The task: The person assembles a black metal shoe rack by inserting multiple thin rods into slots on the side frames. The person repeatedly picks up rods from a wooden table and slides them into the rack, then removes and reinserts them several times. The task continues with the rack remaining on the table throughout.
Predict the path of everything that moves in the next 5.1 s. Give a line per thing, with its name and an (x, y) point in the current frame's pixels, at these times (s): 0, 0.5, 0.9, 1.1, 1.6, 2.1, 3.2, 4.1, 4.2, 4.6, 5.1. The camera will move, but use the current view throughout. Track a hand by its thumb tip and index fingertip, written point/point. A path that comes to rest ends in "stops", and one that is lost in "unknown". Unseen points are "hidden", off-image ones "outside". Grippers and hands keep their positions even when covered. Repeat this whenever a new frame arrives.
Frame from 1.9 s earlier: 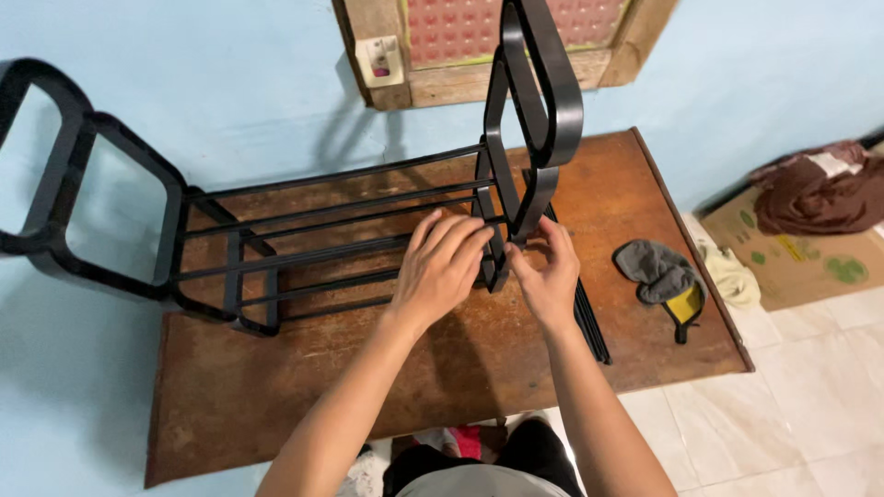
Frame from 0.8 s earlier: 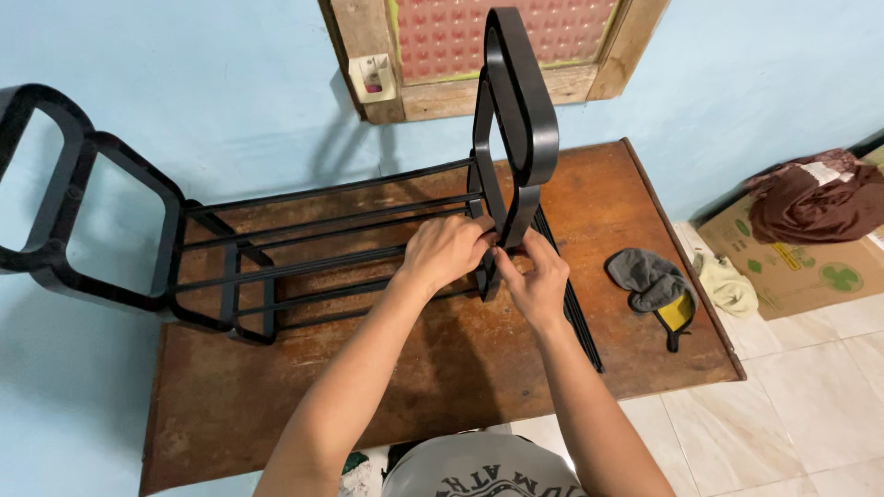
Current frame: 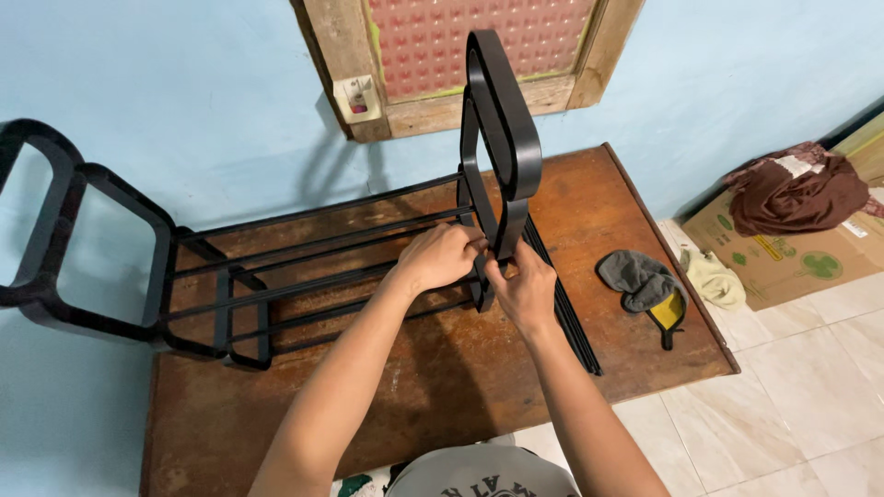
thin black metal rod: (327, 282) (329, 285) (332, 281) (329, 283) (329, 283) (331, 278) (339, 288) (330, 291) (318, 291) (305, 289) (304, 302)
black shoe rack frame: (326, 260) (326, 263) (329, 261) (327, 263) (327, 263) (330, 258) (330, 264) (326, 250) (326, 250) (308, 256) (309, 264)
left hand: (473, 245)/(486, 247) (473, 248)/(471, 233) (466, 246)/(468, 230) (464, 249)/(465, 239) (476, 246)/(474, 255) (478, 248)/(475, 238) (490, 267)/(488, 264) (274, 351)/(274, 341) (217, 367)/(214, 358) (151, 344)/(119, 320) (152, 336)/(132, 319)
right hand: (491, 255)/(504, 246) (493, 252)/(503, 243) (493, 254)/(506, 238) (492, 253)/(506, 241) (493, 255)/(505, 240) (495, 252)/(514, 248) (504, 262)/(509, 235) (302, 326)/(290, 313) (249, 328)/(237, 308) (175, 333)/(157, 304) (162, 325)/(167, 316)

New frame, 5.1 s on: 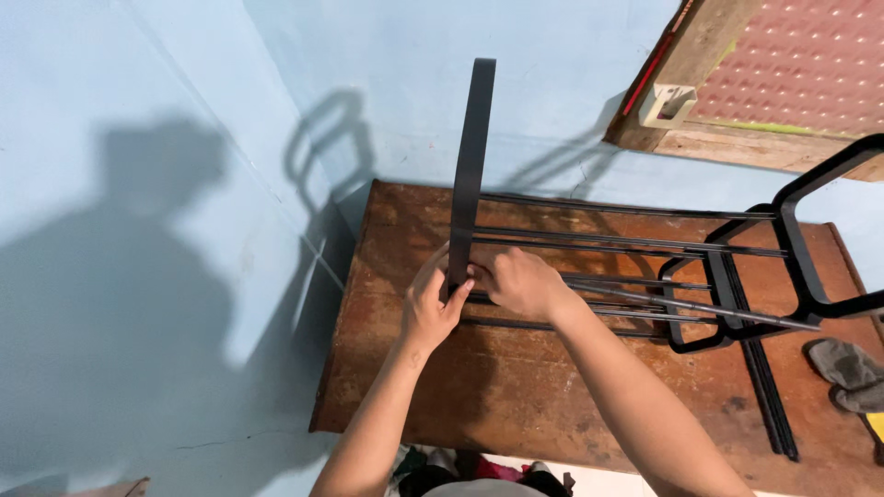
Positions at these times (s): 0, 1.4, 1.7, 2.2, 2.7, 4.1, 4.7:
thin black metal rod: (642, 298) (765, 464) (815, 468) (831, 398) (792, 357) (843, 361) hidden
left hand: (470, 276)/(458, 253) (741, 464)/(764, 448) (855, 484)/(864, 461) (805, 434)/(798, 408) (785, 421)/(774, 375) (799, 432)/(795, 407) (680, 322)/(686, 302)
right hand: (474, 268)/(468, 259) (798, 447)/(780, 416) outside (828, 467)/(826, 451) (805, 401)/(807, 386) (839, 417)/(832, 401) (772, 323)/(782, 306)

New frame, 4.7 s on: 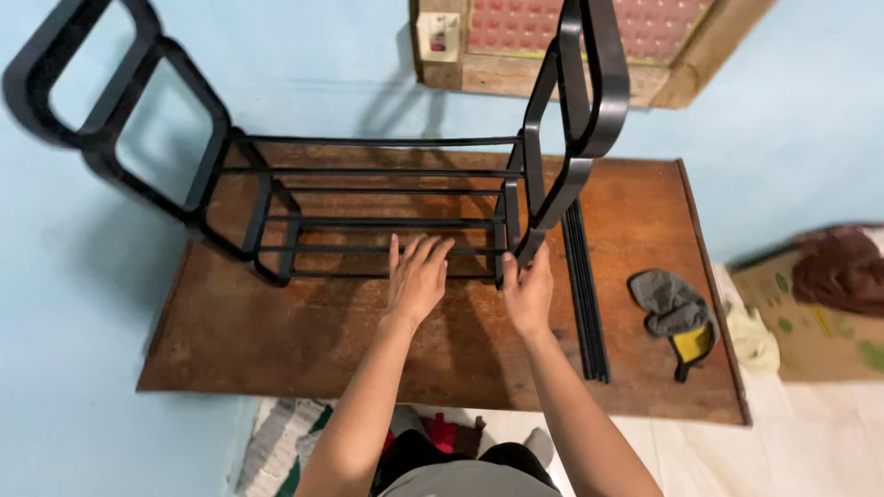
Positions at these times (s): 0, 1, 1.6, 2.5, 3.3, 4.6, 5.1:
thin black metal rod: (373, 173) (373, 173) (367, 187) (368, 177) (373, 190) (381, 200) (372, 189)
left hand: (443, 259)/(450, 240) (469, 242)/(476, 238) (517, 206)/(523, 203) (520, 200)/(520, 185) (520, 209)/(507, 221) (526, 209)/(514, 228) (526, 206)/(532, 190)
right hand: (509, 251)/(522, 235) (513, 290)/(525, 283) (501, 226)/(509, 220) (527, 214)/(534, 209) (537, 220)/(533, 215) stops

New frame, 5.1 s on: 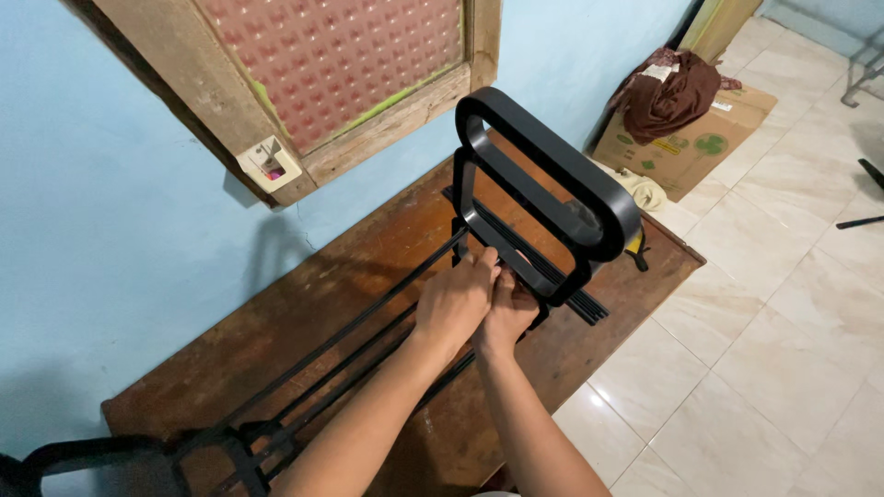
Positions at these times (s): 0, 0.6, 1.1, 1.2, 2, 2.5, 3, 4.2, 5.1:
left hand: (494, 270)/(484, 251) (487, 274)/(482, 253) (487, 276)/(481, 259) (488, 275)/(480, 263) (496, 267)/(492, 269) (463, 289)/(463, 258) (342, 409)/(342, 397) outside outside
right hand: (509, 268)/(492, 270) (507, 265)/(491, 268) (510, 260)/(490, 261) (511, 259)/(492, 262) (509, 260)/(496, 262) (487, 299)/(484, 293) (352, 386)/(343, 376) outside outside

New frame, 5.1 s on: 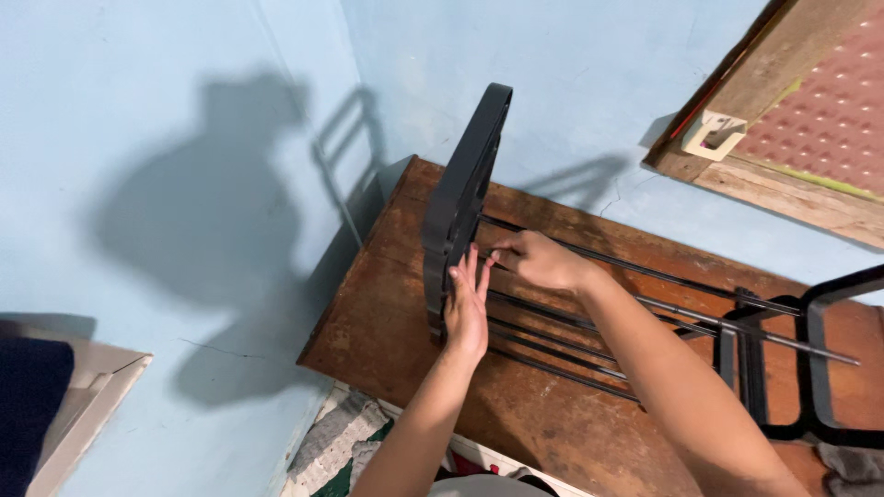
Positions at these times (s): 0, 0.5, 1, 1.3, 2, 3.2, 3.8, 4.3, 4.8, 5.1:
thin black metal rod: (670, 308) (665, 300) (643, 343) (659, 394) outside (795, 406) (811, 416) hidden hidden hidden
thin black metal rod: (641, 269) (641, 269) (641, 269) (641, 269) (641, 269) (641, 269) (641, 269) (641, 269) (641, 269) (634, 242)
black shoe rack frame: (628, 318) (622, 309) (602, 299) stops
left hand: (451, 272)/(460, 243) (485, 293)/(499, 280) (495, 359)/(506, 354) (563, 472)/(570, 459) outside outside/(772, 465) outside/(780, 478) (735, 477)/(754, 470) (719, 364)/(739, 358) (772, 307)/(789, 294)
right hand: (500, 261)/(491, 261) (498, 304)/(495, 285) (576, 384)/(557, 362) outside/(588, 482) outside outside outside (777, 488)/(767, 476) (725, 363)/(722, 347) (751, 334)/(763, 323)

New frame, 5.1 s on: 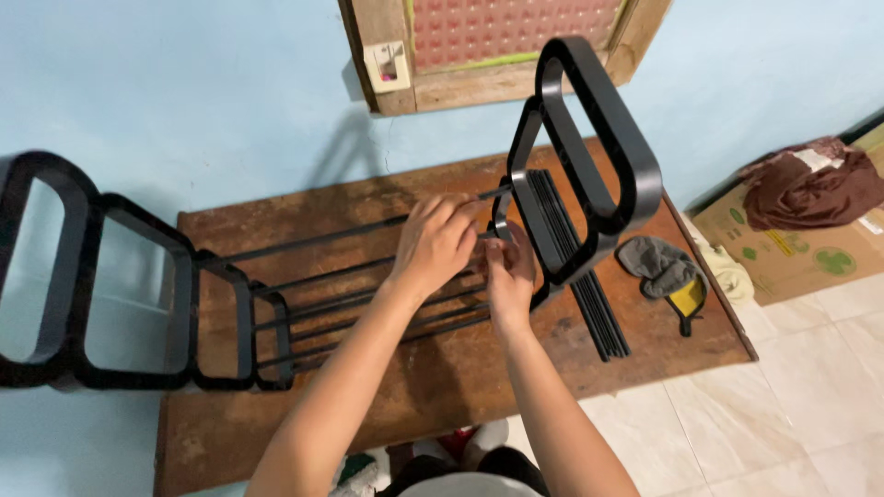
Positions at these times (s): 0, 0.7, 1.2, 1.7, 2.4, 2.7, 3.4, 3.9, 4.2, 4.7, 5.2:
thin black metal rod: (359, 229) (360, 246) (353, 249) (357, 245) (353, 253) (353, 254) (343, 254) (369, 240) (379, 227) (389, 215) (400, 210)
left hand: (475, 226)/(479, 208) (508, 201)/(502, 192) (510, 197)/(494, 213) (509, 194)/(501, 199) (500, 198)/(499, 209) (504, 196)/(495, 219) (490, 202)/(494, 197) (460, 212)/(471, 186) (367, 246)/(371, 232) (239, 303)/(237, 285) (220, 299)/(234, 276)
right hand: (495, 246)/(505, 227) (513, 208)/(524, 198) (513, 209)/(519, 200) (495, 250)/(500, 231) (522, 202)/(531, 182) (522, 205)/(531, 183) (523, 207)/(541, 184) (476, 208)/(476, 173) (379, 225)/(365, 196) (227, 276)/(228, 257) (208, 272)/(212, 272)

